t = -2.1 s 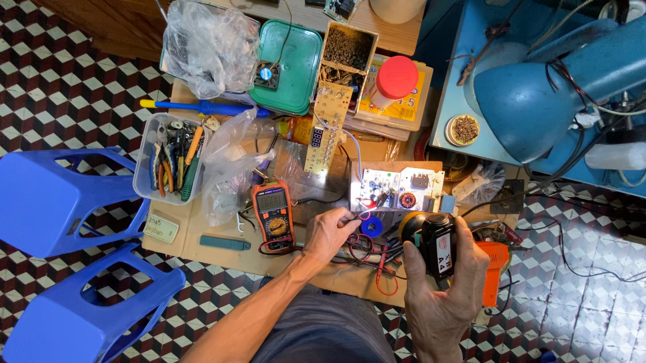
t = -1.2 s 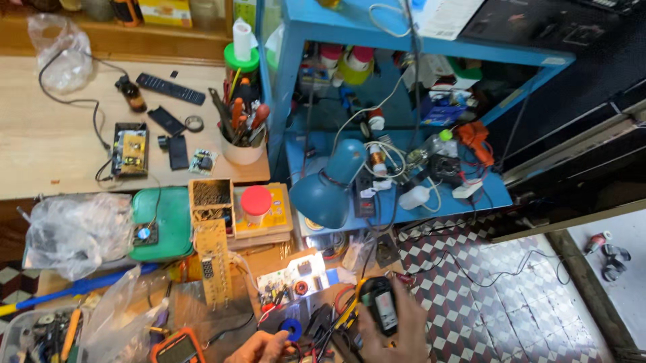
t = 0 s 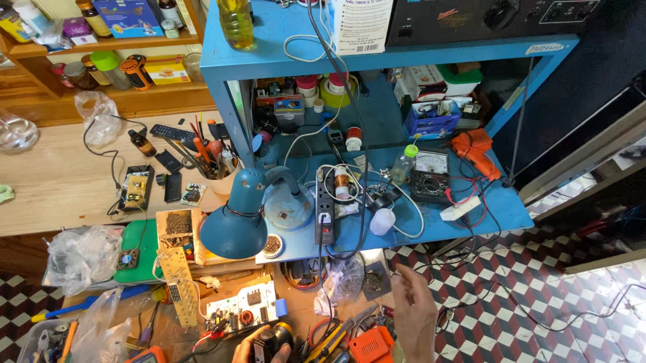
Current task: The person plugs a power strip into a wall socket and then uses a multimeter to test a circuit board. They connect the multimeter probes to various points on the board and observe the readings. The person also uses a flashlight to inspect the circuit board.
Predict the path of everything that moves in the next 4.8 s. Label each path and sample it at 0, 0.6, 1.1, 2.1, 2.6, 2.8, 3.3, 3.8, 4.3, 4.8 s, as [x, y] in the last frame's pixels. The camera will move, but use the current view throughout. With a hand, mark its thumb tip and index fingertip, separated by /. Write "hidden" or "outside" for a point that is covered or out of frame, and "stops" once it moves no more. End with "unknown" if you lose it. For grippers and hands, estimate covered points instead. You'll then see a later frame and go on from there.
black flashlight with gold rim: [273, 345] [276, 348] [288, 345] [292, 349] [291, 353] [286, 354] [287, 355] [307, 328] outside outside
helping-hands magnifying glass stand: [380, 195] [380, 195] [380, 195] [381, 190] [382, 196] [388, 188] [414, 183] [460, 239] [363, 335] outside
left hand: [284, 344]/[267, 325] [275, 342]/[276, 318] [284, 338]/[282, 317] [286, 341]/[284, 323] [285, 347]/[283, 327] [286, 352]/[280, 329] [293, 358]/[276, 333] [309, 337]/[301, 316] outside outside
right hand: [397, 280]/[400, 269] [401, 178]/[426, 161] [404, 174]/[426, 156] [393, 173]/[396, 172] [382, 181]/[393, 173] [388, 176]/[393, 166] [411, 152]/[413, 142] [502, 217]/[513, 209] outside outside

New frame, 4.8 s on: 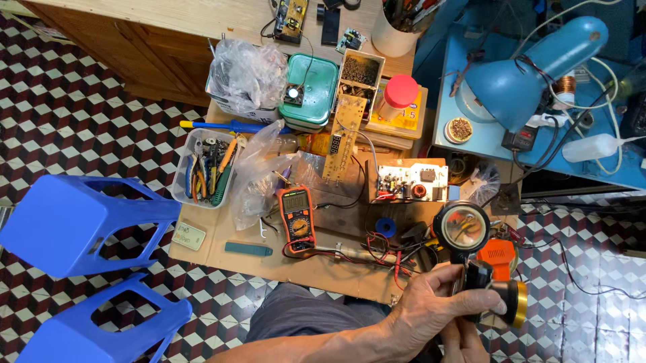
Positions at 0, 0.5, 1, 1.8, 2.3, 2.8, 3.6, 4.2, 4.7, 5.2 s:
black flashlight with gold rim: [495, 294] [387, 258] [363, 179] [367, 172] [367, 165] [374, 158] stops
helping-hands magnifying glass stand: [463, 250] [387, 317] [412, 247] [407, 239] [393, 239] [378, 238] [376, 233] stops
left hand: [489, 302]/[490, 290] [398, 285]/[403, 256] [382, 189]/[370, 163] [384, 182]/[372, 159] [385, 173]/[373, 155] [393, 167]/[380, 147] [391, 172]/[378, 148] stops
right hand: [447, 321]/[456, 301] [386, 320]/[387, 312] [403, 271]/[402, 260] [398, 253]/[395, 245] [390, 258]/[388, 249] [382, 256]/[385, 245] [382, 251]/[383, 238] stops

